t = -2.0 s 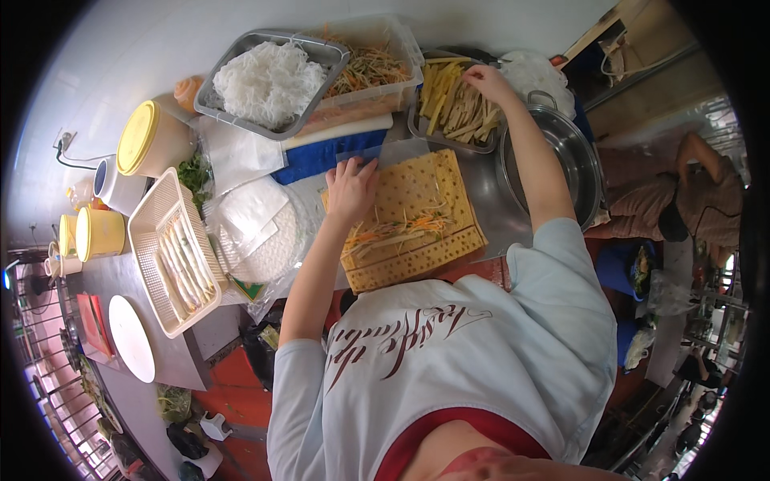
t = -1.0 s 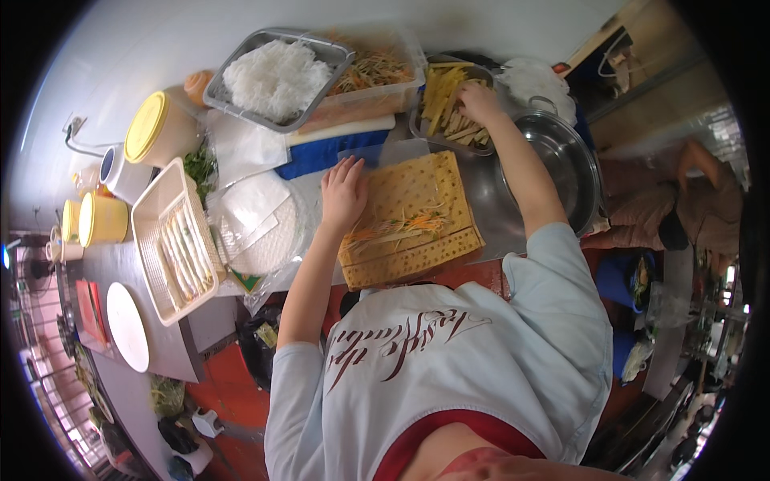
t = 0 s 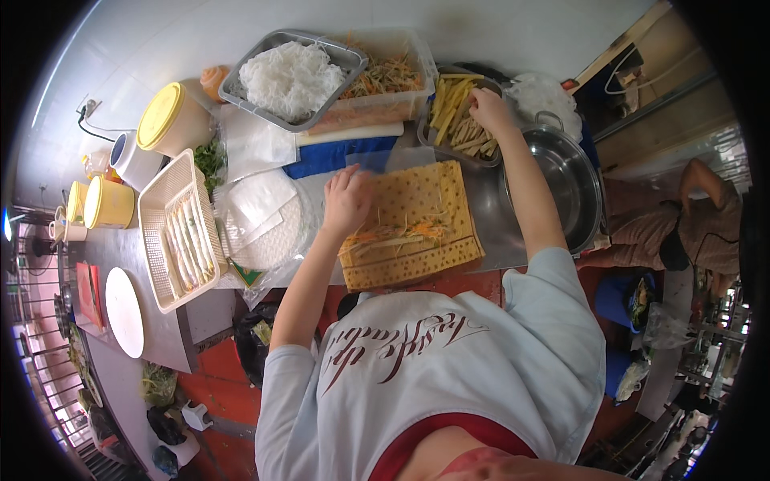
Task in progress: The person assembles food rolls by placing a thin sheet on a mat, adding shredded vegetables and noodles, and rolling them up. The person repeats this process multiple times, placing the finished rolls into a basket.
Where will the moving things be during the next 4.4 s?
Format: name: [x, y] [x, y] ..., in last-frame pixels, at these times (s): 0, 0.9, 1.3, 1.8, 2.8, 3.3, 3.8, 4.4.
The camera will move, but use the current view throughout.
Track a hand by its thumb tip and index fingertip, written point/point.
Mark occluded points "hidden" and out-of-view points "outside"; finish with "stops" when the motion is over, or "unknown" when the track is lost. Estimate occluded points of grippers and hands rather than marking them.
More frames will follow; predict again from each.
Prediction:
pale beige food strip: [474, 106] [474, 111] [414, 239] stops
yellow food strip: hidden hidden hidden [446, 103] [452, 140] [407, 226] [408, 233] [394, 235]
left hand: [367, 191]/[367, 173] [350, 222]/[344, 208] [328, 250]/[321, 240] [330, 249]/[323, 241] [346, 238]/[334, 222] [393, 240]/[391, 228] [364, 245]/[366, 234] [331, 245]/[322, 236]
right hand: [470, 109]/[472, 103] [472, 109]/[477, 106] [434, 244]/[435, 239] [435, 90]/[446, 92] [465, 138]/[465, 131] [410, 232]/[408, 219] [436, 233]/[437, 223] [310, 104]/[300, 92]

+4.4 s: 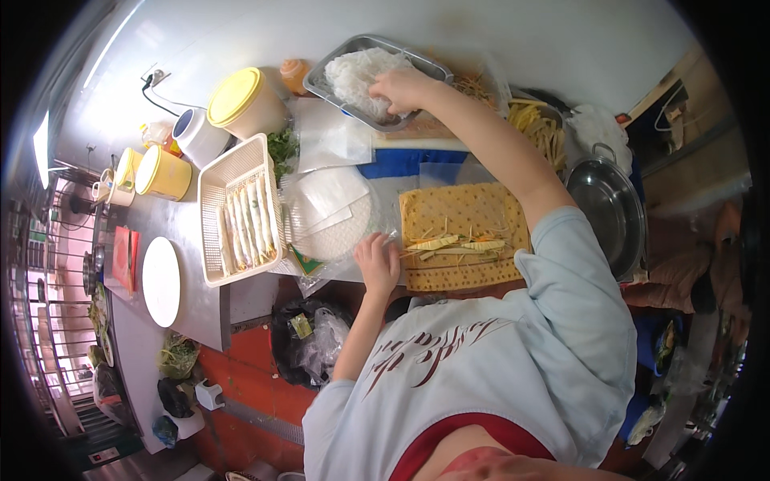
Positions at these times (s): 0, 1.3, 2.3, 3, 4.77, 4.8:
bunch of white noodles: [375, 91] [371, 46] [412, 37] [592, 29] [462, 242] [463, 239]
left hand: [392, 246]/[385, 236] [383, 70]/[357, 53] [380, 79]/[382, 80] [331, 81]/[348, 54] [416, 244]/[423, 239] [417, 245]/[423, 239]
right hand: [388, 110]/[380, 97] [368, 22]/[364, 34] outside [601, 15]/[589, 12] [502, 244]/[499, 236] [503, 244]/[500, 235]

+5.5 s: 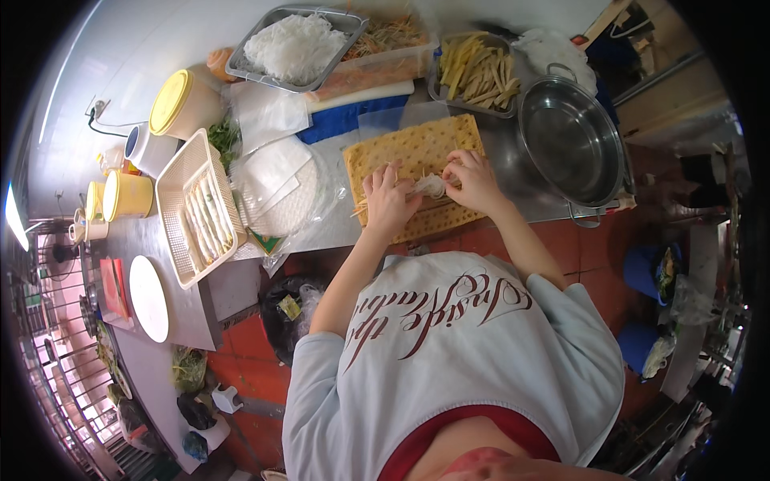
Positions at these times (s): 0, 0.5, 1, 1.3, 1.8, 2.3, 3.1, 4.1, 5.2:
bunch of white noodles: [428, 186] [422, 189] [407, 190] [399, 192] [396, 192] [396, 193] [409, 190] hidden hidden
left hand: [415, 194]/[411, 182] [394, 207]/[390, 186] [373, 206]/[375, 176] [354, 195]/[390, 184] [380, 212]/[378, 200] [401, 246]/[402, 232] [411, 247]/[416, 231] [413, 177]/[411, 167] [398, 150]/[395, 144]
right hand: [451, 185]/[450, 176] [451, 188]/[448, 174] [410, 192]/[407, 184] [408, 188]/[406, 182] [405, 193]/[403, 184] [417, 202]/[409, 187] [437, 183]/[440, 178] [436, 178]/[429, 172] [440, 160]/[432, 152]

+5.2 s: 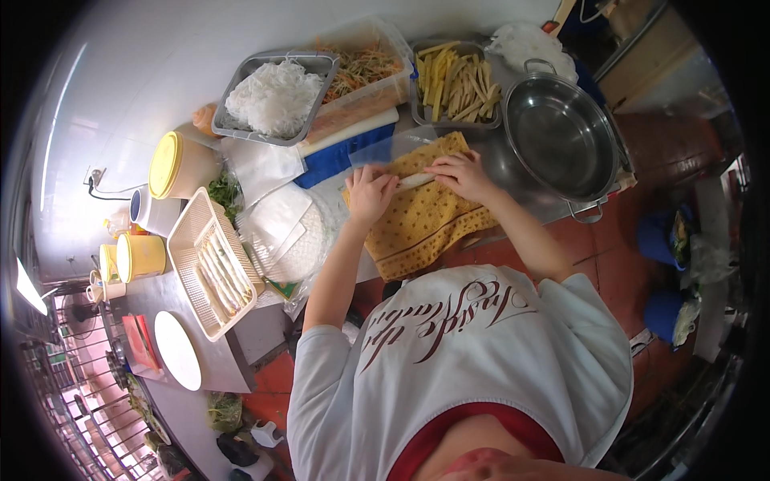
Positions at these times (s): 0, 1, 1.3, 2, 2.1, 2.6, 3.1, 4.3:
translucent rice paper wrapper: [413, 179] [402, 170] [401, 167] [234, 244] [237, 240] [236, 260] stops
left hand: [395, 179]/[391, 174] [397, 193]/[382, 169] [400, 182]/[383, 170] [241, 245]/[241, 245] [247, 241]/[244, 242] [387, 261]/[379, 258] [367, 239]/[368, 232] [322, 261]/[315, 256]
right hand: [437, 181]/[429, 175] [424, 166]/[408, 155] [415, 162]/[395, 116] [448, 146]/[441, 145] [452, 150]/[445, 148] [500, 223]/[516, 218] [510, 213]/[517, 208] [381, 153]/[379, 149]

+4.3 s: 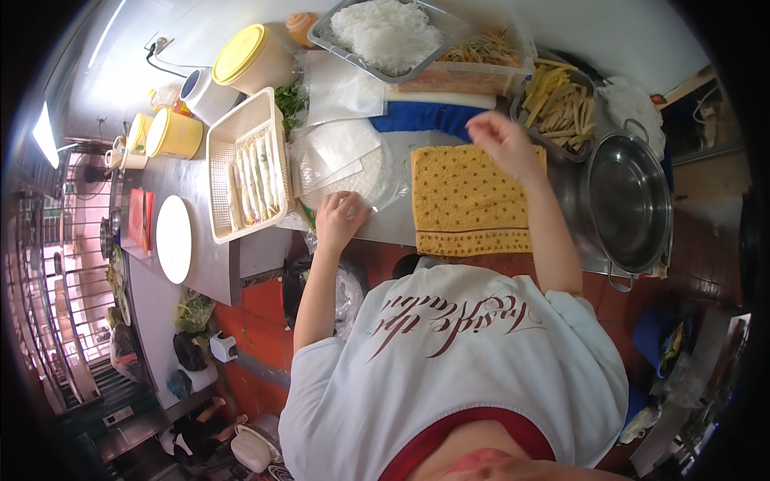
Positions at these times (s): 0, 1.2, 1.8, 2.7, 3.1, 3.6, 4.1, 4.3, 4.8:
round translucent rice paper sheet: [457, 144] [634, 228] [693, 273] [486, 197] stops
square translucent rice paper sheet: hidden hidden hidden [340, 148] [340, 148] [340, 148] [340, 148] [343, 144] [438, 168]
left hand: [361, 207]/[356, 200] [419, 213]/[405, 188] [430, 225]/[413, 197] [427, 218]/[423, 206] [427, 218]/[424, 213] [417, 217]/[416, 211] [386, 189]/[381, 178] [336, 156]/[326, 150] [425, 190]/[423, 176]
right hand: [470, 132]/[468, 128] [667, 240]/[672, 232] [704, 322]/[712, 312] [496, 195]/[507, 166] [488, 251]/[476, 229] [511, 203]/[525, 182] [517, 240]/[517, 212] [510, 220]/[511, 195] [473, 167]/[469, 148]

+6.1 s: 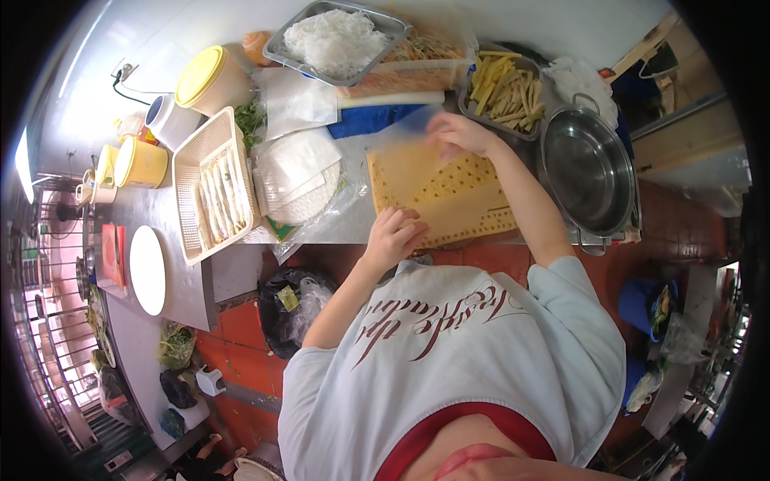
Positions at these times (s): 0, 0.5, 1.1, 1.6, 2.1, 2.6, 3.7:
bunch of shredded vegetables: hidden hidden [433, 48] [435, 38] [439, 29] [441, 199] [426, 197]
left hand: [423, 232]/[422, 227] [405, 172]/[401, 165] [383, 212]/[375, 200] [385, 214]/[380, 207] [385, 212]/[378, 203] [420, 213]/[421, 195] [409, 205]/[408, 196]
right hand: [439, 141]/[432, 136] [454, 142]/[445, 138] [439, 52]/[432, 37] [444, 41]/[439, 37] [451, 30]/[448, 24] [449, 215]/[443, 184] [433, 203]/[431, 194]

